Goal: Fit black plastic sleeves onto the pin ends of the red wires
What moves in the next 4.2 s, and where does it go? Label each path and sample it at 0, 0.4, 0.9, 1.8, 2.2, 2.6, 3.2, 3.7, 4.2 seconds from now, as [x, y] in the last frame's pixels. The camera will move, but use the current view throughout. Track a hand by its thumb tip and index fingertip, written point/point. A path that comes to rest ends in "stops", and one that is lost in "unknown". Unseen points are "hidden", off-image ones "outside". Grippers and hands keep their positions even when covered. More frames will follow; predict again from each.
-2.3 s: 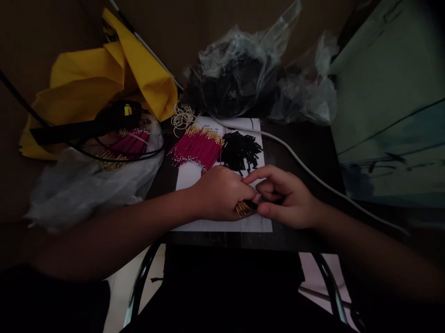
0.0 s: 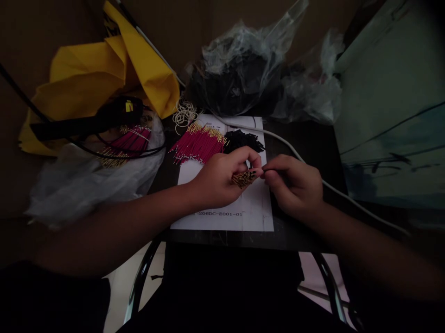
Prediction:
bundle of red wires with gold pins: [243, 178] [248, 195] [247, 196] [246, 197] [246, 200] [249, 200] [246, 193] [238, 182] [240, 179]
black plastic sleeve: [265, 171] [270, 198] [263, 198] [258, 195] [256, 198] hidden hidden hidden hidden
left hand: [264, 176]/[256, 171] [261, 194]/[252, 190] [263, 194]/[244, 194] [259, 195]/[243, 193] [261, 197]/[244, 193] [256, 195]/[248, 195] [258, 188]/[243, 190] [259, 179]/[238, 184] [260, 177]/[241, 181]
right hand: [267, 177]/[263, 174] [267, 203]/[265, 200] [262, 203]/[264, 203] [258, 204]/[264, 204] [255, 211]/[266, 201] [270, 204]/[268, 187] [258, 173]/[256, 172] [258, 169]/[250, 168] [253, 173]/[253, 175]

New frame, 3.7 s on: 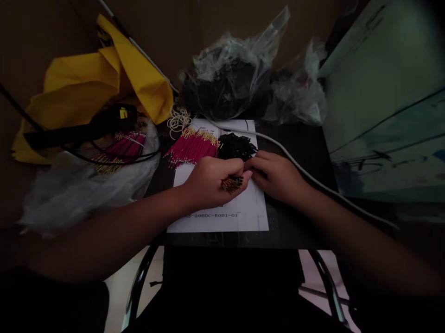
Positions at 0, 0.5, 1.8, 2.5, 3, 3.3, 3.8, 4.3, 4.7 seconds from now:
bundle of red wires with gold pins: [232, 183] [233, 181] [239, 193] [240, 193] [240, 193] [241, 195] [242, 199] [242, 198] [241, 196]
left hand: [251, 180]/[232, 185] [252, 178]/[234, 183] [252, 186]/[234, 190] [253, 187]/[236, 191] [252, 187]/[236, 190] [247, 190]/[237, 188] [251, 195]/[239, 190] [246, 193]/[240, 191] [247, 189]/[239, 190]
right hand: [251, 171]/[244, 170] [247, 175]/[247, 176] [264, 195]/[262, 197] [260, 197]/[261, 201] [258, 197]/[260, 200] [254, 199]/[256, 198] [251, 201]/[255, 192] [255, 184]/[254, 179] [248, 173]/[242, 167]

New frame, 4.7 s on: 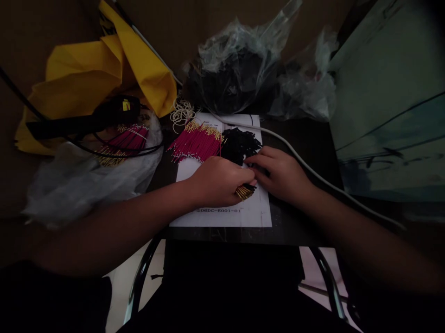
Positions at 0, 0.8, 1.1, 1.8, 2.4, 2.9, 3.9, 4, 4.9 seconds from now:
bundle of red wires with gold pins: [244, 191] [243, 181] [242, 184] [245, 183] [245, 185] [245, 186] [246, 188] [246, 185] [239, 170]
black plastic sleeve: hidden [257, 166] [260, 170] [262, 187] [261, 184] [261, 185] [256, 181] hidden hidden
left hand: [251, 185]/[243, 185] [256, 179]/[249, 173] [257, 180]/[255, 172] [261, 182]/[255, 170] [259, 187]/[256, 172] [259, 188]/[255, 173] [253, 188]/[251, 175] [251, 185]/[251, 175] [253, 169]/[249, 165]
right hand: [251, 169]/[246, 163] [260, 168]/[258, 166] [261, 174]/[264, 174] [261, 191]/[263, 191] [257, 192]/[260, 189] [257, 193]/[262, 193] [257, 187]/[259, 176] [265, 170]/[262, 163] [255, 165]/[256, 164]

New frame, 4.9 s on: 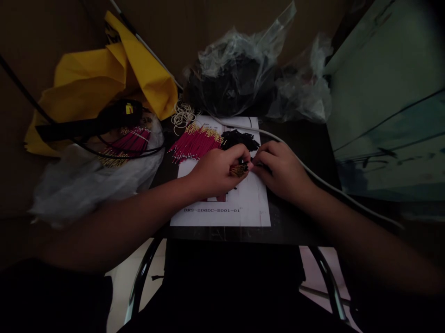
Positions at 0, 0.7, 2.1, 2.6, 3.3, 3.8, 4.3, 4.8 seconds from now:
bundle of red wires with gold pins: [238, 170] [239, 180] [241, 184] [241, 185] [241, 186] [241, 187] [237, 178] [222, 152]
black plastic sleeve: [256, 164] [255, 163] [253, 185] [251, 188] [251, 183] [248, 180] hidden hidden
left hand: [251, 169]/[247, 166] [257, 180]/[251, 176] [254, 184]/[237, 184] [251, 188]/[235, 185] [249, 187]/[238, 185] [250, 188]/[240, 183] [247, 177]/[236, 179] [237, 147]/[221, 159]
right hand: [254, 166]/[254, 164] [262, 171]/[253, 159] [254, 191]/[259, 193] [250, 196]/[255, 194] [250, 195]/[258, 190] [246, 190]/[254, 181] [246, 181]/[252, 175] [239, 180]/[235, 174]

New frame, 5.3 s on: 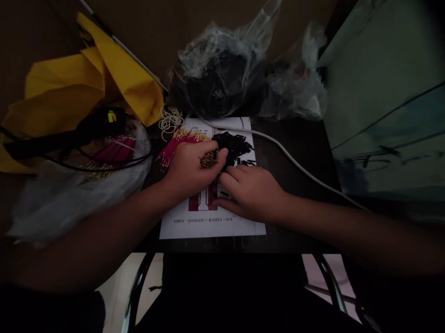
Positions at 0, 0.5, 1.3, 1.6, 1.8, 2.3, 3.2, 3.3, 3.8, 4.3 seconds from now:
bundle of red wires with gold pins: [209, 159] [217, 170] [217, 175] [216, 180] [219, 183] [227, 192] stops
black plastic sleeve: hidden hidden [238, 167] [241, 169] [246, 170] [240, 186] [239, 192] [239, 192] [238, 188] [236, 190]
left hand: [227, 153]/[211, 166] [233, 165]/[216, 175] [236, 169]/[228, 173] [238, 173]/[230, 180] [241, 179]/[219, 186] [239, 192]/[228, 191] stops
right hand: [215, 203]/[223, 185] [232, 184]/[227, 182] [238, 176]/[236, 170] [243, 177]/[241, 174] [250, 174]/[250, 172] [242, 191]/[242, 187] [239, 197]/[240, 192] [239, 196]/[241, 192] [238, 194]/[241, 191] [237, 200]/[238, 189]

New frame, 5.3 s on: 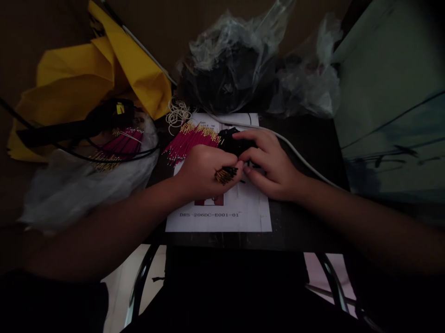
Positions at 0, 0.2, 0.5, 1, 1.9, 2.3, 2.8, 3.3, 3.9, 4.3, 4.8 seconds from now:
bundle of red wires with gold pins: [224, 175] [223, 171] [227, 176] [226, 180] [225, 192] [224, 191] [236, 193] stops
black plastic sleeve: hidden hidden hidden hidden [255, 178] [252, 177] [252, 196] [249, 192] [246, 184] [246, 186] [242, 185]
left hand: [242, 168]/[224, 179] [241, 165]/[221, 177] [245, 170]/[224, 179] [252, 180]/[236, 179] [247, 186]/[242, 187] [248, 188]/[238, 189] [246, 187]/[230, 189] [242, 188]/[230, 186] [239, 185]/[232, 183] [242, 187]/[233, 183] [242, 187]/[233, 181]
right hand: [245, 174]/[241, 166] [241, 187]/[234, 170] [237, 179]/[228, 169] [249, 175]/[247, 173] [252, 191]/[247, 178] [258, 183]/[255, 184] [252, 201]/[258, 198] [248, 197]/[258, 197] [246, 189]/[257, 190] [248, 194]/[253, 189] [242, 196]/[253, 184]

